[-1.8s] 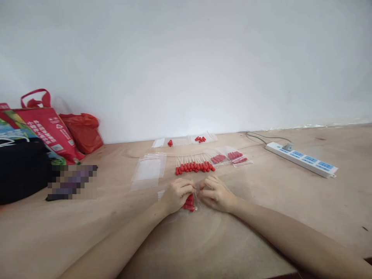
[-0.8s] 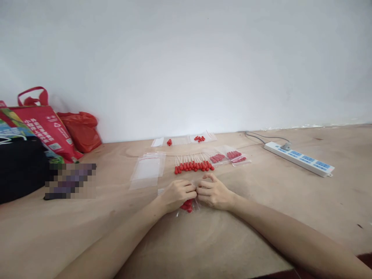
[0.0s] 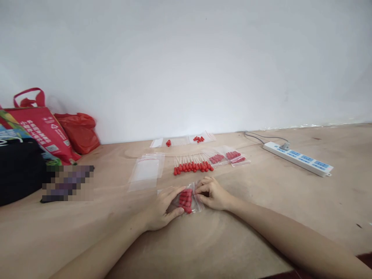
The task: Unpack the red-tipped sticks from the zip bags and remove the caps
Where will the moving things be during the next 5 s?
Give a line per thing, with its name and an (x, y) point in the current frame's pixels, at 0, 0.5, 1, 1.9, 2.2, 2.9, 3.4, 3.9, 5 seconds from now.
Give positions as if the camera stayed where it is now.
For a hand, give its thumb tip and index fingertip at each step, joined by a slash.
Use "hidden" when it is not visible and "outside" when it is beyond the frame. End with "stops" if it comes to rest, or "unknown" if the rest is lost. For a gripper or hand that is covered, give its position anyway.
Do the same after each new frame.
bunch of red-tipped sticks: hidden hidden hidden (203, 181) (212, 153) (173, 170) (164, 171) stops
bunch of red-tipped sticks: hidden hidden hidden (186, 201) (186, 200) (179, 200) (182, 201) (187, 200) (203, 188)
left hand: (182, 209)/(187, 189) (179, 206)/(183, 187) (183, 205)/(187, 191) (179, 202)/(183, 189) (178, 202)/(182, 189) (171, 202)/(176, 191) (174, 203)/(179, 191) (181, 201)/(184, 190) (180, 203)/(184, 188)
right hand: (197, 197)/(194, 198) (196, 210)/(192, 187) (192, 206)/(192, 193) (204, 180)/(204, 177) (219, 153)/(218, 151) (173, 170)/(173, 172) (199, 185)/(197, 185) (193, 210)/(188, 195) (204, 193)/(199, 190)

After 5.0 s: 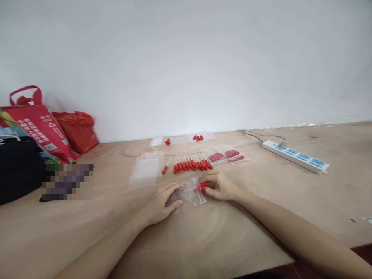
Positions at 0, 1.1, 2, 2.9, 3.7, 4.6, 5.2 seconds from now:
clear zip bag: (186, 195) (177, 202) (140, 176) (132, 182) stops
clear zip bag: (214, 156) (214, 156) (214, 156) (214, 156) (214, 155) (204, 155) (190, 199)
bunch of red-tipped sticks: (202, 186) (219, 169) (171, 162) (170, 168) stops
left hand: (180, 201)/(183, 186) (171, 197)/(170, 193) (147, 170)/(147, 165) (168, 158)/(169, 155) (151, 182)/(150, 173) (165, 173)/(163, 173) (162, 177)/(162, 174)
right hand: (203, 191)/(198, 188) (215, 170)/(215, 167) (173, 161)/(168, 160) (216, 160)/(213, 159) (217, 157)/(224, 159) (218, 149)/(220, 152) (198, 188)/(202, 187)

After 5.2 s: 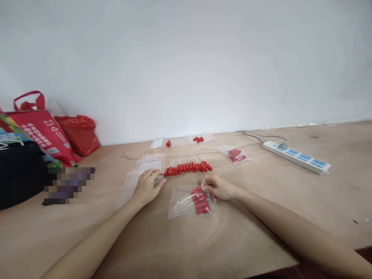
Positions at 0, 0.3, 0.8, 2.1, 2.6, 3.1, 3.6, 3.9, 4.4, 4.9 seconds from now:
clear zip bag: (191, 201) (191, 211) (190, 216) (184, 217) (182, 221) (184, 215) (190, 212) (192, 202) stops
left hand: (163, 179)/(163, 176) (167, 189)/(169, 184) (196, 196)/(203, 187) (188, 191)/(190, 195) (193, 197)/(194, 203) (188, 191)/(191, 198) (187, 233)/(187, 199) (187, 216)/(191, 192) stops
right hand: (199, 190)/(203, 188) (199, 194)/(198, 186) (197, 198)/(198, 180) (199, 200)/(197, 201) (202, 201)/(197, 205) (204, 198)/(204, 201) (203, 202)/(199, 201) (202, 199)/(195, 192) (202, 208)/(200, 201) (209, 204)/(207, 197)

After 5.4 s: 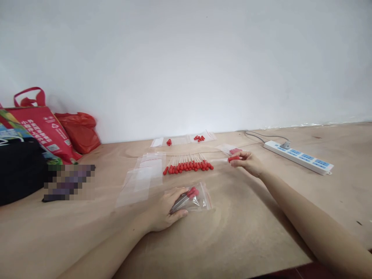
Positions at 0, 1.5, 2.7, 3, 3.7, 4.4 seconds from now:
bunch of red-tipped sticks: (232, 159) (218, 162) (216, 164) (216, 164) (216, 164) hidden
bunch of red-tipped sticks: (191, 193) (192, 194) (194, 195) (198, 199) (220, 180) (218, 163)
left hand: (185, 212)/(189, 190) (186, 212)/(190, 192) (185, 209)/(192, 193) (187, 215)/(191, 193) (189, 229)/(196, 201) (187, 209)/(195, 193)
right hand: (230, 165)/(230, 162) (217, 160)/(216, 162) (196, 203)/(199, 196) (199, 207)/(203, 198) (222, 182)/(220, 178) (216, 164)/(210, 162)

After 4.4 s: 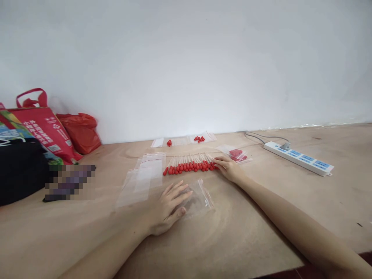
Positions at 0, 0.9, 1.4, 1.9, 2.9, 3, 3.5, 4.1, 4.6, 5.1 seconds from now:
clear zip bag: (194, 200) (195, 201) (163, 168) (139, 182) stops
clear zip bag: (234, 152) (234, 152) (234, 153) (240, 154) (190, 201) (190, 201) (189, 205) (185, 210) stops
left hand: (187, 210)/(194, 194) (203, 196)/(199, 181) (169, 156)/(166, 156) (143, 167)/(134, 170) (193, 216)/(195, 188) (194, 212)/(196, 187) (193, 192)/(202, 188) (193, 191)/(194, 194) (195, 193)/(195, 198) (195, 193)/(193, 201)
right hand: (216, 165)/(210, 162) (237, 154)/(243, 151) (237, 159)/(237, 158) (251, 147)/(249, 147) (202, 192)/(205, 193) (202, 190)/(205, 192) (199, 197)/(203, 200) (201, 192)/(203, 194) (202, 194)/(202, 199) (201, 196)/(202, 202)

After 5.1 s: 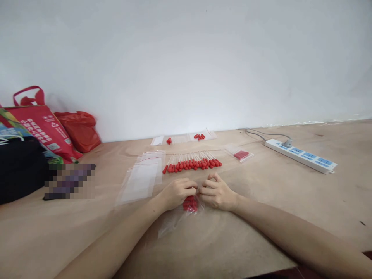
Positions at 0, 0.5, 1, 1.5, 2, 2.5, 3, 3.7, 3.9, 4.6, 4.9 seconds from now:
clear zip bag: (183, 211) (184, 208) (189, 200) (190, 196) (189, 195) (190, 195) (194, 196) (192, 193) stops
bunch of red-tipped sticks: hidden hidden hidden hidden hidden (199, 191) (210, 188) (235, 152) (228, 155) (225, 161) (224, 161)
left hand: (195, 191)/(193, 199) (191, 192)/(195, 188) (186, 207)/(190, 187) (188, 199)/(191, 185) (188, 198)/(191, 185) (187, 200)/(192, 186) (188, 200)/(193, 187) (185, 200)/(190, 190) (185, 200)/(190, 191) (185, 200)/(190, 191) (185, 200)/(190, 187)
right hand: (200, 194)/(201, 200) (205, 197)/(204, 199) (198, 200)/(196, 196) (198, 210)/(194, 188) (196, 204)/(196, 194) (204, 201)/(204, 190) (212, 195)/(208, 190) (233, 153)/(233, 152) (227, 157)/(226, 156) (226, 159)/(224, 160) (223, 161)/(221, 161)

